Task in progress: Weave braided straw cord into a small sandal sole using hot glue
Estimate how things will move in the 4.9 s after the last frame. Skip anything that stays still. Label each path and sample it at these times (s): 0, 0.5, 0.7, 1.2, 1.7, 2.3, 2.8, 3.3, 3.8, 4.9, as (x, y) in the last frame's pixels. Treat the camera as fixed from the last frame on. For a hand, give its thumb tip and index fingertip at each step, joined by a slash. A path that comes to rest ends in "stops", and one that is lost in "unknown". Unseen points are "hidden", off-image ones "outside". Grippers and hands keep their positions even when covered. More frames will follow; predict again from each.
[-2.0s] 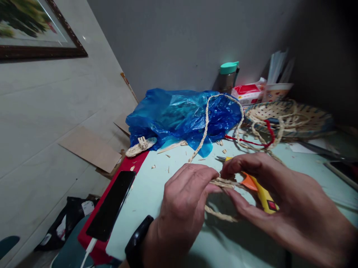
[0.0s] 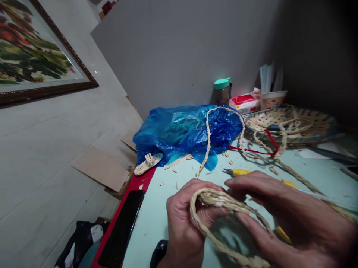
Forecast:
coiled braided straw sole: (215, 199) (218, 194) (217, 196) (217, 197) (213, 197) (216, 205) (210, 198) (203, 196) (214, 206) (213, 205)
left hand: (230, 203)/(225, 196) (226, 194)/(212, 177) (231, 200)/(221, 185) (230, 201)/(221, 185) (221, 197)/(212, 187) (226, 204)/(222, 198) (223, 196)/(221, 190) (214, 199)/(205, 187) (230, 218)/(214, 198) (233, 211)/(226, 175)
right hand: (236, 210)/(233, 187) (237, 200)/(232, 189) (234, 201)/(230, 192) (234, 202)/(230, 192) (234, 204)/(229, 174) (241, 216)/(220, 200) (238, 207)/(224, 174) (312, 139)/(296, 164) (255, 197)/(238, 168) unknown

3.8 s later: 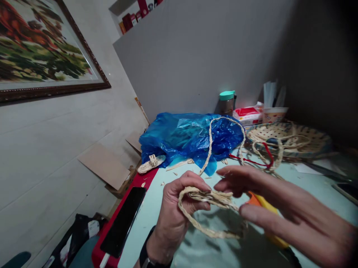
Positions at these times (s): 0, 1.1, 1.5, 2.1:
coiled braided straw sole: (208, 198) (208, 200) (216, 210) (232, 217)
left hand: (220, 208)/(209, 192) (224, 207)/(221, 176) (230, 217)/(221, 172) (240, 220)/(232, 173)

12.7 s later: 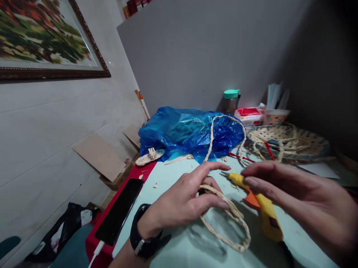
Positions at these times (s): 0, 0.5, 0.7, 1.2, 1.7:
coiled braided straw sole: (223, 203) (218, 203) (218, 199) (229, 193) (233, 192)
left hand: (230, 201)/(229, 171) (228, 212)/(229, 184) (233, 210)/(225, 177) (231, 185)/(238, 182) (229, 185)/(227, 181)

